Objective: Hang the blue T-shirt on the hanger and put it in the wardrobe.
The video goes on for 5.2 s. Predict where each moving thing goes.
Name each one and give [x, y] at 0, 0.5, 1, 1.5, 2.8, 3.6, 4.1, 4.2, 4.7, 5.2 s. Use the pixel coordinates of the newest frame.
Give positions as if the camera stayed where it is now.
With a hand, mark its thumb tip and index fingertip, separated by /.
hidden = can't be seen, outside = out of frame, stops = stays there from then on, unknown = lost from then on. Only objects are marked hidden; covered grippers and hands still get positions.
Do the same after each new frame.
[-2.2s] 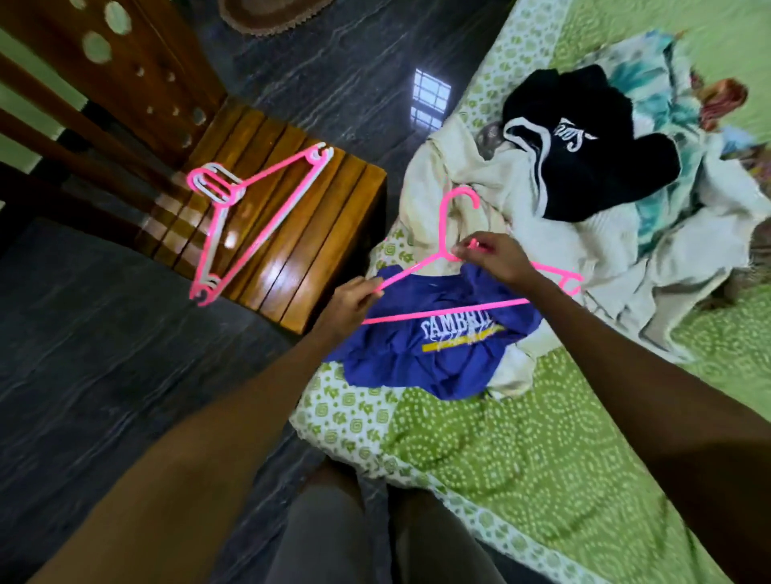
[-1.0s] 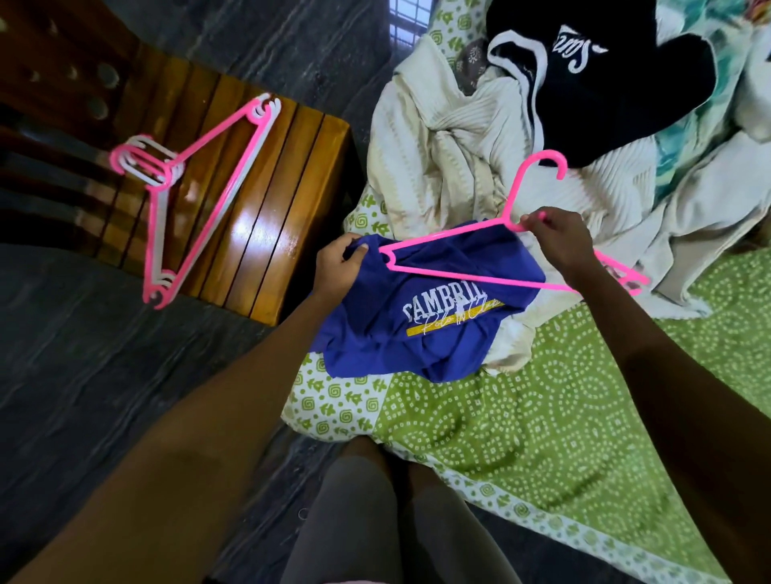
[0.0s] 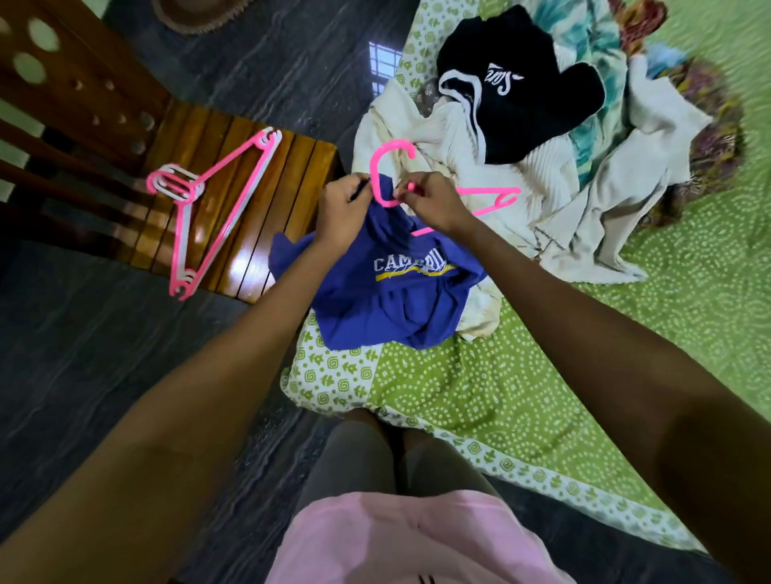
pink plastic hanger: [395, 202] [364, 207] [323, 213] [317, 216] [377, 185] [426, 33] outside outside outside outside
blue Cambridge T-shirt: [385, 277] [382, 296] [369, 301] [363, 297] [387, 292] [424, 247] [421, 203] [419, 201] [433, 168] [456, 150]
left hand: [370, 189]/[379, 190] [347, 175]/[344, 208] [295, 182]/[299, 210] [295, 189]/[296, 226] [353, 149]/[346, 187] outside/[385, 28] outside outside outside outside
right hand: [399, 197]/[394, 203] [439, 206]/[441, 192] [401, 252]/[393, 235] [440, 240]/[440, 244] [433, 221]/[436, 182] [521, 57]/[529, 44] outside outside outside outside

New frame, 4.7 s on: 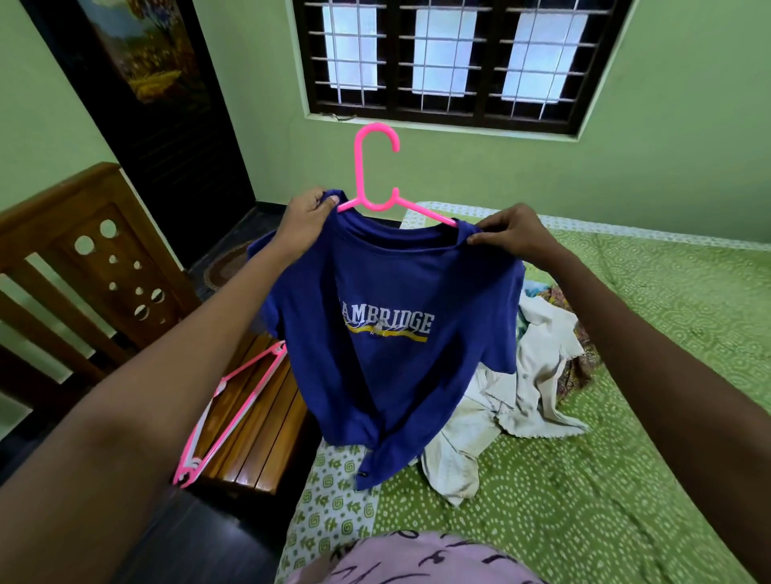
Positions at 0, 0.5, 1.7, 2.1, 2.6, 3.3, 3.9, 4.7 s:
pink plastic hanger: [373, 206] [389, 191] [398, 128] [410, 70] [470, 78] [434, 76] [420, 58] [479, 66]
blue Cambridge T-shirt: [388, 328] [396, 318] [412, 293] [423, 258] [442, 262] [431, 269] [431, 253] [448, 257]
left hand: [333, 198]/[334, 210] [349, 185]/[353, 197] [372, 132]/[381, 118] [373, 86]/[368, 80] [354, 117]/[352, 104] [365, 97]/[365, 89] [355, 87]/[355, 78] [422, 74]/[421, 77]
right hand: [470, 241]/[473, 238] [438, 204]/[439, 198] [472, 155]/[477, 145] [478, 89]/[480, 79] [530, 111]/[533, 86] [530, 123]/[531, 109] [532, 83]/[532, 71] [577, 111]/[578, 101]

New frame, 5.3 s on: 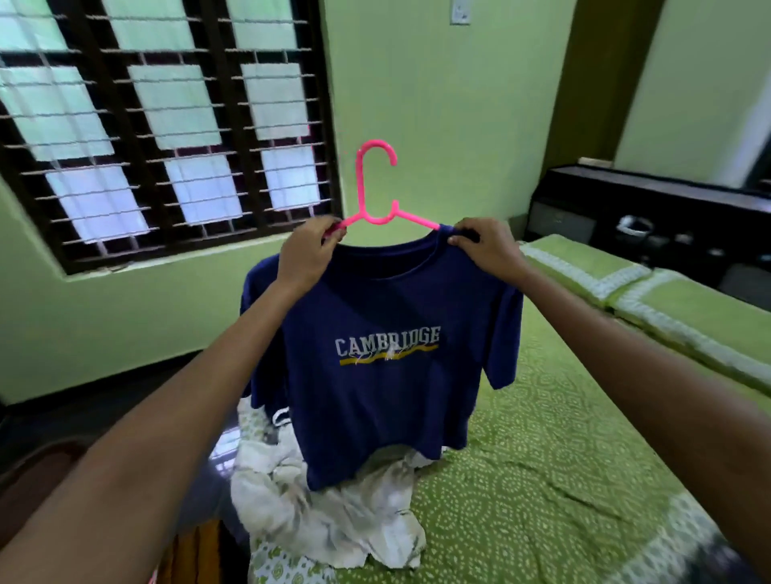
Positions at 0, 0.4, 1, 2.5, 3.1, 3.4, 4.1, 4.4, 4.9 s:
pink plastic hanger: [375, 220] [540, 234] outside outside outside hidden hidden hidden hidden
blue Cambridge T-shirt: [385, 352] [512, 383] outside outside outside outside hidden hidden hidden
left hand: [338, 225]/[336, 221] [494, 236]/[488, 232] outside outside outside unknown
right hand: [451, 236]/[450, 235] [627, 270]/[628, 269] outside outside unknown

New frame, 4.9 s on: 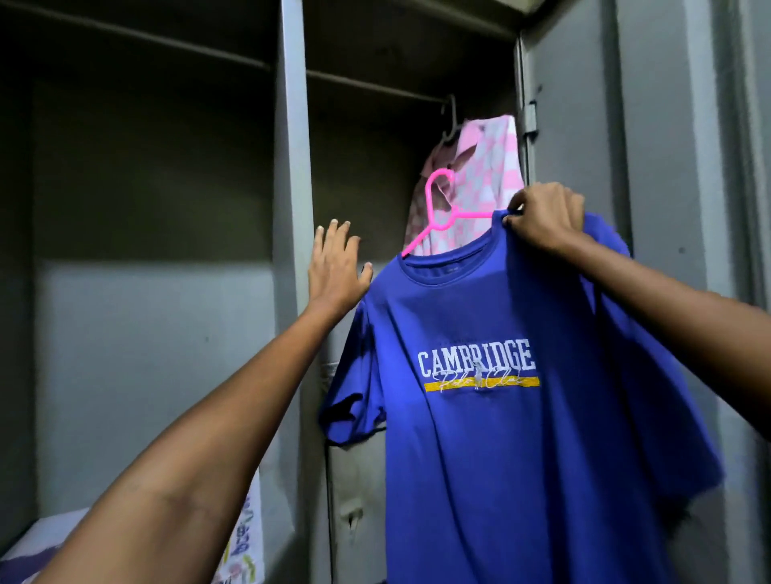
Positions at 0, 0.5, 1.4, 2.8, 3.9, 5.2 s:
pink plastic hanger: [440, 225] [407, 171] [416, 145] [431, 137] [431, 153] [431, 153]
blue Cambridge T-shirt: [500, 397] [453, 312] [435, 259] [454, 274] [454, 267] [449, 260]
left hand: [367, 262]/[355, 237] [357, 181]/[340, 149] [347, 180]/[323, 139] [342, 186]/[317, 167] [443, 371]/[438, 369] [393, 350]/[384, 357]
right hand: [509, 214]/[513, 208] [466, 138]/[461, 138] [459, 119]/[456, 115] [458, 122]/[462, 114] [466, 354]/[458, 349] [455, 355]/[448, 352]

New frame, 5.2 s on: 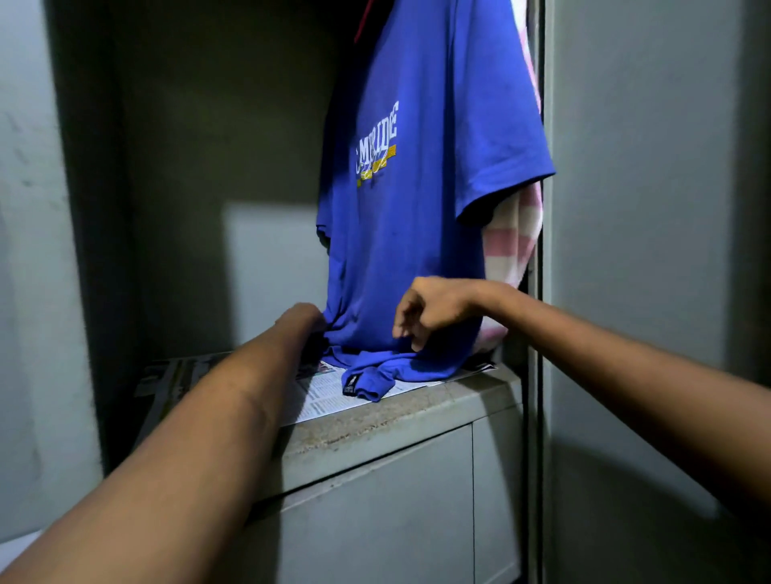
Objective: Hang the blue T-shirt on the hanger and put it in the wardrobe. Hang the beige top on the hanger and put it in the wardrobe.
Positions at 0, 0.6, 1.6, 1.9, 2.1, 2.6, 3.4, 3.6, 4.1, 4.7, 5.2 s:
blue Cambridge T-shirt: [404, 193] [411, 187] [380, 210] [379, 347] [379, 347] hidden hidden hidden hidden hidden hidden
left hand: [324, 331]/[312, 341] [347, 349]/[330, 354] [411, 350]/[403, 347] [521, 540]/[505, 494] outside unknown
right hand: [409, 345]/[399, 340] [396, 355]/[416, 359] [453, 385]/[442, 398] outside/[527, 564] outside unknown

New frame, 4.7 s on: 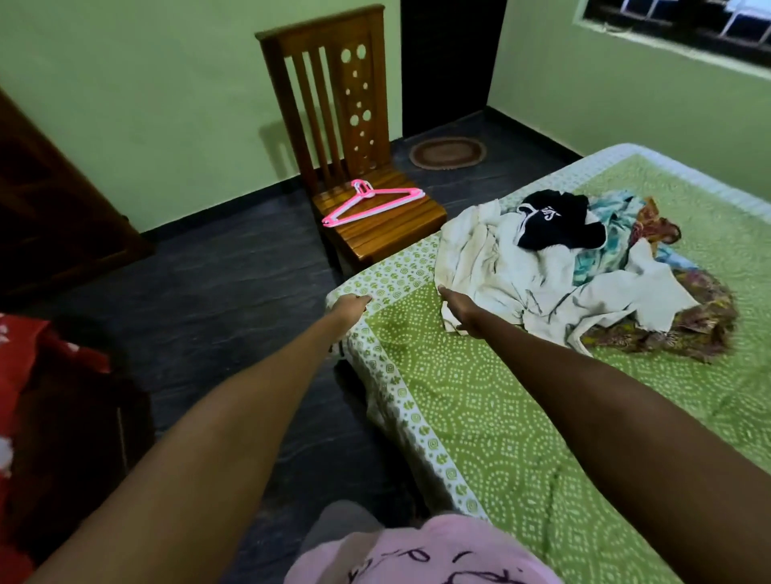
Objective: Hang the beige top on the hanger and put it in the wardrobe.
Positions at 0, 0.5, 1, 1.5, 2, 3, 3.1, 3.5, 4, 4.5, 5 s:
beige knit top: [472, 263] [472, 263] [472, 263] [472, 271] [471, 262] [462, 257] [464, 252] [470, 237] [438, 243] [440, 247] [426, 258]
left hand: [368, 296]/[370, 309] [423, 230]/[418, 240] [454, 250]/[446, 257] [442, 299]/[440, 300] [442, 277]/[443, 277] [434, 232]/[438, 239] [440, 219]/[445, 226] [459, 210]/[452, 222] [449, 169]/[440, 169] [427, 192]/[421, 189] [396, 211]/[394, 212]
right hand: [439, 287]/[442, 298] [469, 233]/[473, 252] [483, 263]/[483, 286] [445, 316]/[442, 315] [453, 302]/[458, 306] [489, 268]/[499, 273] [514, 264]/[522, 258] [554, 229]/[554, 226] [522, 203]/[526, 208] [495, 225]/[498, 232] [433, 222]/[448, 221]

